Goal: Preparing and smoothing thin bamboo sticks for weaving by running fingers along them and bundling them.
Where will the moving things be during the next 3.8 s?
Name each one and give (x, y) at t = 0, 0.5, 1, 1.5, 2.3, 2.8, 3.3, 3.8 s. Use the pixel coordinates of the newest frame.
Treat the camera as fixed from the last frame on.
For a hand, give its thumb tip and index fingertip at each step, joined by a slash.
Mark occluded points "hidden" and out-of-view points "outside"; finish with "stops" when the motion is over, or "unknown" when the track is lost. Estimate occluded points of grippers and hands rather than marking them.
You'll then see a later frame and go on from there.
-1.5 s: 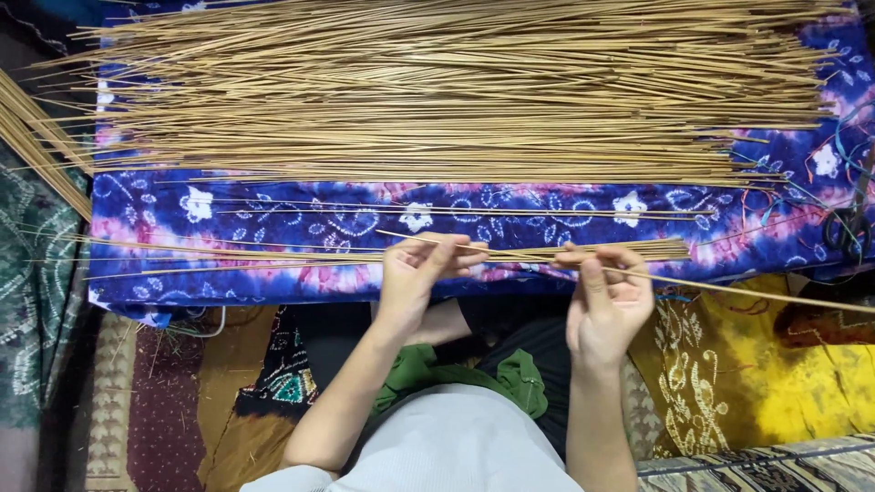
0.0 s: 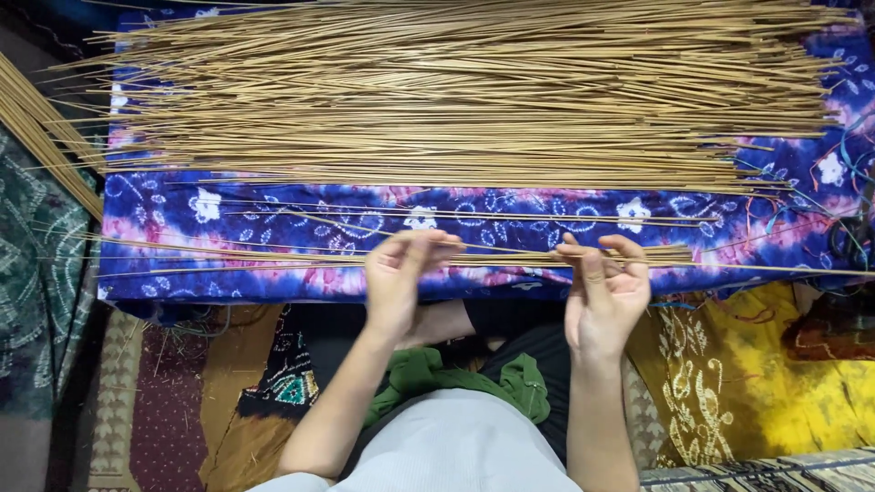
thin bamboo stick: (602, 258) (569, 242) (556, 250) (448, 235) (318, 256) (340, 270) (309, 247) (308, 257)
left hand: (424, 232)/(442, 234) (409, 226)/(431, 222) (447, 234)/(475, 241) (336, 220)/(366, 220) (357, 249)/(396, 245) (429, 260)/(457, 256) (434, 253)/(465, 252) (411, 253)/(440, 247)
right hand: (593, 254)/(609, 245) (618, 245)/(604, 239) (577, 246)/(544, 249) (638, 247)/(620, 235) (619, 252)/(605, 244) (572, 260)/(559, 257) (567, 268)/(545, 267) (581, 274)/(553, 263)

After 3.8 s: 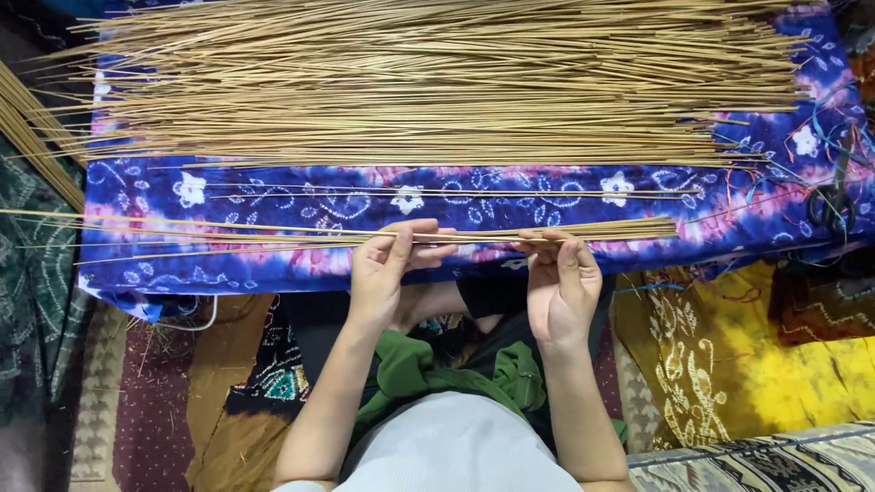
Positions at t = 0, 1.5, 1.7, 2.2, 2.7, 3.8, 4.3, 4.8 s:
thin bamboo stick: (298, 234) (284, 231) (284, 240) (282, 267) (276, 265) (287, 242) (283, 249) (281, 255)
left hand: (404, 228)/(433, 223) (387, 231)/(415, 231) (393, 234)/(422, 236) (404, 248)/(431, 250) (400, 246)/(427, 244) (406, 238)/(433, 237) (404, 243)/(428, 242) (412, 250)/(434, 249)
right hand: (576, 244)/(548, 235) (563, 256)/(553, 237) (563, 251)/(556, 241) (567, 245)/(562, 248) (549, 245)/(544, 246) (550, 245)/(531, 236) (539, 244)/(538, 231) (533, 255)/(534, 256)

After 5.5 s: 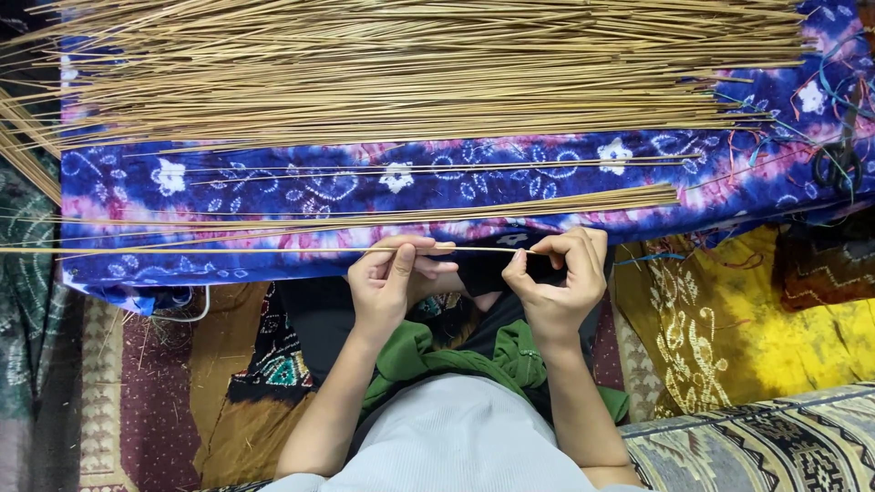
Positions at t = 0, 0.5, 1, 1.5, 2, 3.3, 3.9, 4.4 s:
thin bamboo stick: (262, 250) (263, 244) (266, 249) (262, 230) (260, 256) stops
left hand: (410, 244)/(432, 242) (406, 240)/(430, 237) (413, 244)/(436, 242) (420, 235)/(445, 239) (424, 258)/(427, 243) (434, 254)/(434, 254) (440, 256)/(437, 257) (427, 252)/(427, 252)
right hand: (520, 245)/(531, 253) (529, 245)/(527, 246) (515, 241)/(535, 251) (528, 242)/(537, 255) (520, 251)/(528, 263) (519, 247)/(527, 274) (516, 254)/(527, 269) (522, 264)/(505, 260)

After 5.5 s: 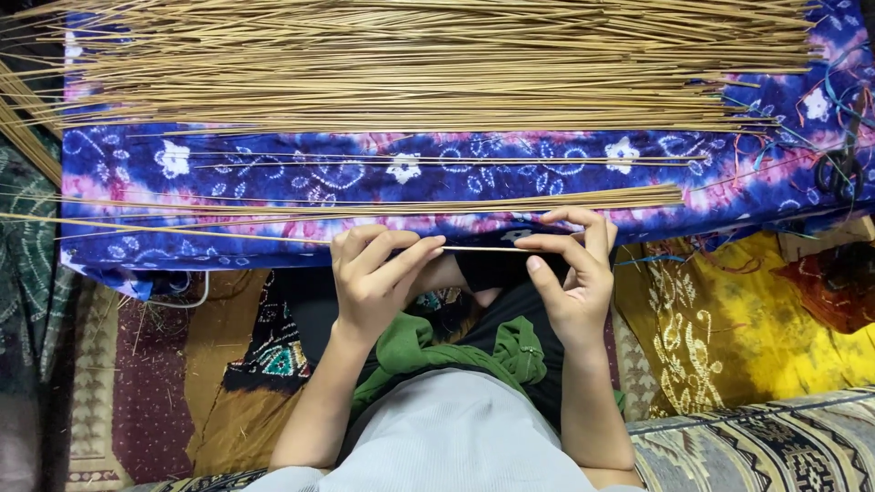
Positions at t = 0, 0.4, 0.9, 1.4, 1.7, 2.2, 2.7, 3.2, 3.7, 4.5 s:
thin bamboo stick: (271, 238) (272, 242) (274, 243) (275, 239) (277, 237) (290, 236) (306, 238) (340, 204) (345, 231) (493, 229)
left hand: (436, 242)/(440, 240) (438, 242)/(439, 240) (438, 241)/(440, 240) (437, 235)/(439, 234) (437, 235)/(441, 235) (449, 240)/(451, 239) (470, 252)/(453, 254) (380, 228)/(384, 218) (302, 202)/(357, 200) (379, 216)/(411, 215)
right hand: (525, 256)/(515, 239) (510, 243)/(513, 243) (500, 253)/(500, 259) (532, 248)/(558, 231) (519, 227)/(533, 236) (504, 234)/(597, 204) (496, 259)/(499, 267) (569, 227)/(560, 246) (596, 233)/(592, 245) (626, 227)/(599, 230)

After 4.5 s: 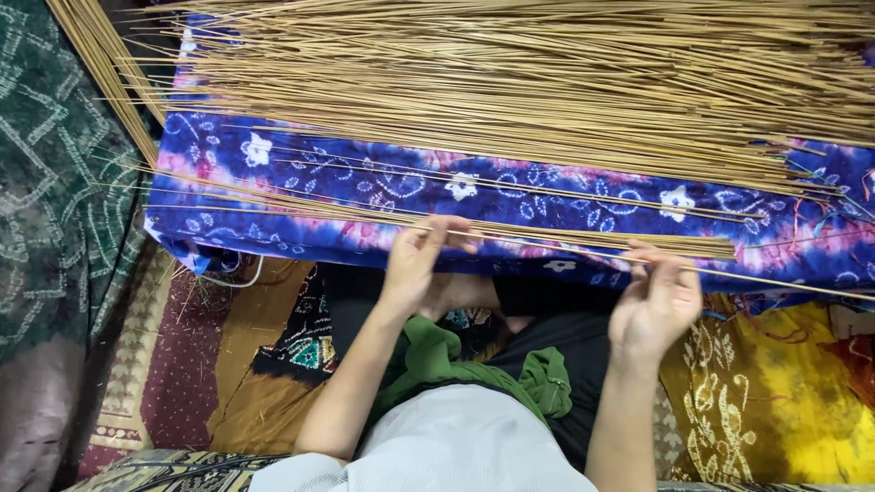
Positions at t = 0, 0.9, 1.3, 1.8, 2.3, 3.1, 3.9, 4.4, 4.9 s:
thin bamboo stick: (547, 246) (692, 277) (702, 280) (688, 278) (694, 287) (698, 281) (690, 268) (611, 255) (393, 220)
left hand: (443, 218)/(470, 221) (477, 240)/(518, 250) (491, 234)/(513, 221) (454, 221)/(467, 187) (484, 242)/(505, 220) (448, 233)/(468, 209) (356, 208)/(374, 182) (445, 218)/(455, 207) (466, 229)/(467, 211)
right hand: (682, 262)/(652, 262) (624, 266)/(604, 270) (690, 269)/(667, 266) (657, 262)/(657, 259) (589, 257)/(603, 258) (626, 258)/(633, 258) (690, 261)/(694, 261) (611, 249)/(621, 253) (616, 248)/(619, 248)

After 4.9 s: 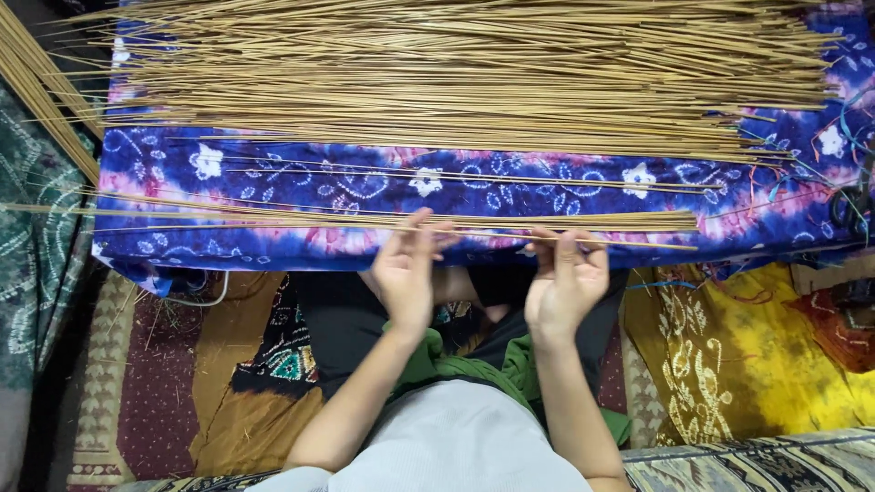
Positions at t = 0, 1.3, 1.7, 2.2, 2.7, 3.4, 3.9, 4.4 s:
thin bamboo stick: (349, 225) (441, 183) (448, 179) (450, 178) (439, 177) stops
thin bamboo stick: hidden hidden hidden hidden hidden (478, 151) (476, 223) (461, 241)
left hand: (426, 228)/(426, 209) (423, 192)/(422, 189) (440, 184)/(442, 184) (444, 187)/(446, 182) (416, 156)/(415, 142) (414, 157)/(408, 140) (391, 210)/(385, 189) (421, 236)/(399, 209)
right hand: (575, 234)/(579, 233) (563, 196)/(564, 192) (567, 192)/(564, 192) (567, 193)/(566, 191) (555, 162)/(553, 155) (556, 150)/(559, 155) (615, 219)/(621, 230) (594, 251)/(607, 253)

